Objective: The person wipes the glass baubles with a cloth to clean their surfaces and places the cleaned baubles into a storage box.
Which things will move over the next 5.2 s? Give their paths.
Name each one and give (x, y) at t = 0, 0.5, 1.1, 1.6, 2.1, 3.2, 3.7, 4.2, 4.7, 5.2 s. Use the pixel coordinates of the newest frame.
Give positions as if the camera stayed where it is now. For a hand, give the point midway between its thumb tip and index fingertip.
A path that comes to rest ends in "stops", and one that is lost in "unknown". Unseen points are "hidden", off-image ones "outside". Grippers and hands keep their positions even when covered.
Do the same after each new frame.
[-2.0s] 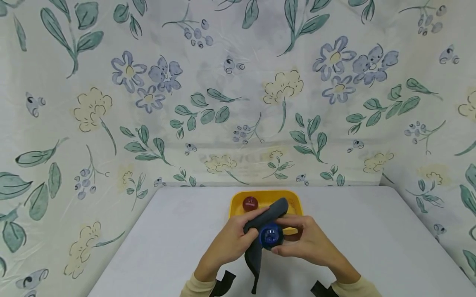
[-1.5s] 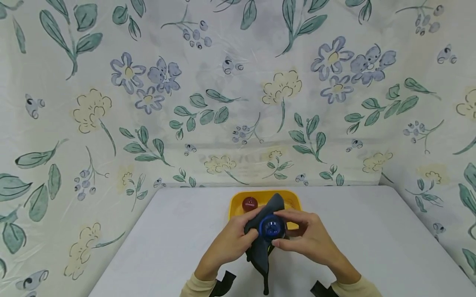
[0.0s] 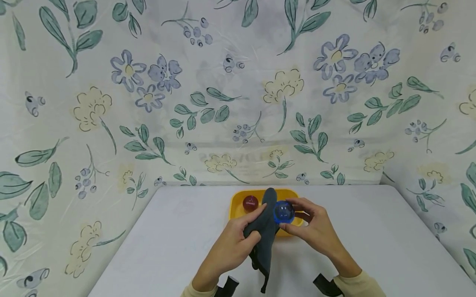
blue glass ball: (283, 213) (277, 224) (271, 234) (271, 232) (278, 219) (281, 214) (281, 217) (276, 226) (270, 234) (268, 231)
dark gray and yellow cloth: (263, 231) (261, 227) (257, 231) (256, 236) (262, 236) (264, 231) (263, 229) (260, 228) (256, 233) (254, 237)
right hand: (270, 211) (262, 221) (258, 230) (259, 229) (267, 217) (269, 211) (267, 215) (262, 224) (258, 230) (257, 227)

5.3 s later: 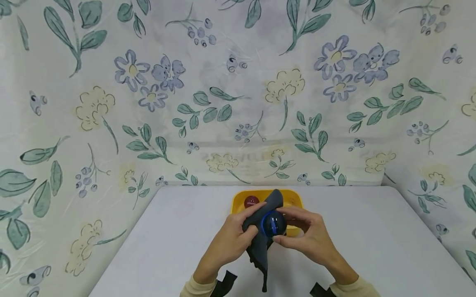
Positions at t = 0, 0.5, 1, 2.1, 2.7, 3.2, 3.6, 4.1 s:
blue glass ball: (274, 224) (278, 214) (281, 211) (276, 221) (275, 226) (276, 221) (281, 216) (283, 213)
right hand: (263, 222) (268, 213) (271, 209) (262, 221) (262, 224) (265, 219) (270, 215) (269, 211)

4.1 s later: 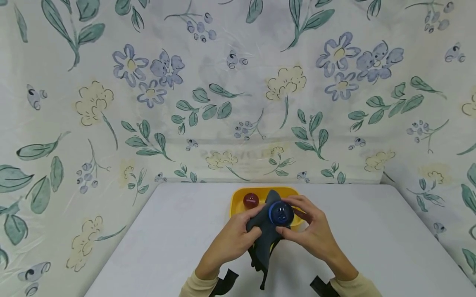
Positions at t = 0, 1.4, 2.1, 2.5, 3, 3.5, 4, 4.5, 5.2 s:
blue glass ball: (281, 214) (274, 226) (272, 231) (276, 223) (280, 221) (290, 209) (293, 197) (289, 191) (283, 190)
dark gray and yellow cloth: (264, 232) (260, 223) (258, 230) (262, 241) (264, 248) (254, 254) (238, 265) (231, 269) (230, 271)
left hand: (252, 214) (252, 212) (250, 212) (249, 214) (242, 224) (229, 229) (214, 242) (203, 249) (201, 251)
right hand: (267, 212) (259, 225) (259, 229) (264, 221) (268, 220) (279, 207) (280, 197) (277, 190) (271, 189)

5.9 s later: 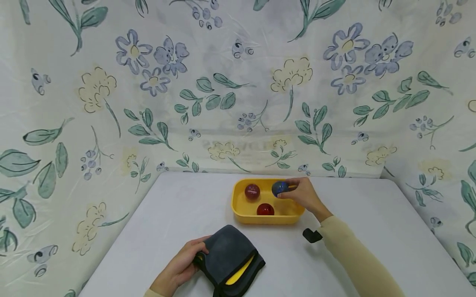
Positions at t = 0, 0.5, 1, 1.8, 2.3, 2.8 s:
left hand: (201, 242) (201, 242) (201, 243) (197, 238) (193, 228) (188, 218)
right hand: (268, 188) (267, 193) (266, 196) (265, 197) (266, 196) (268, 190)

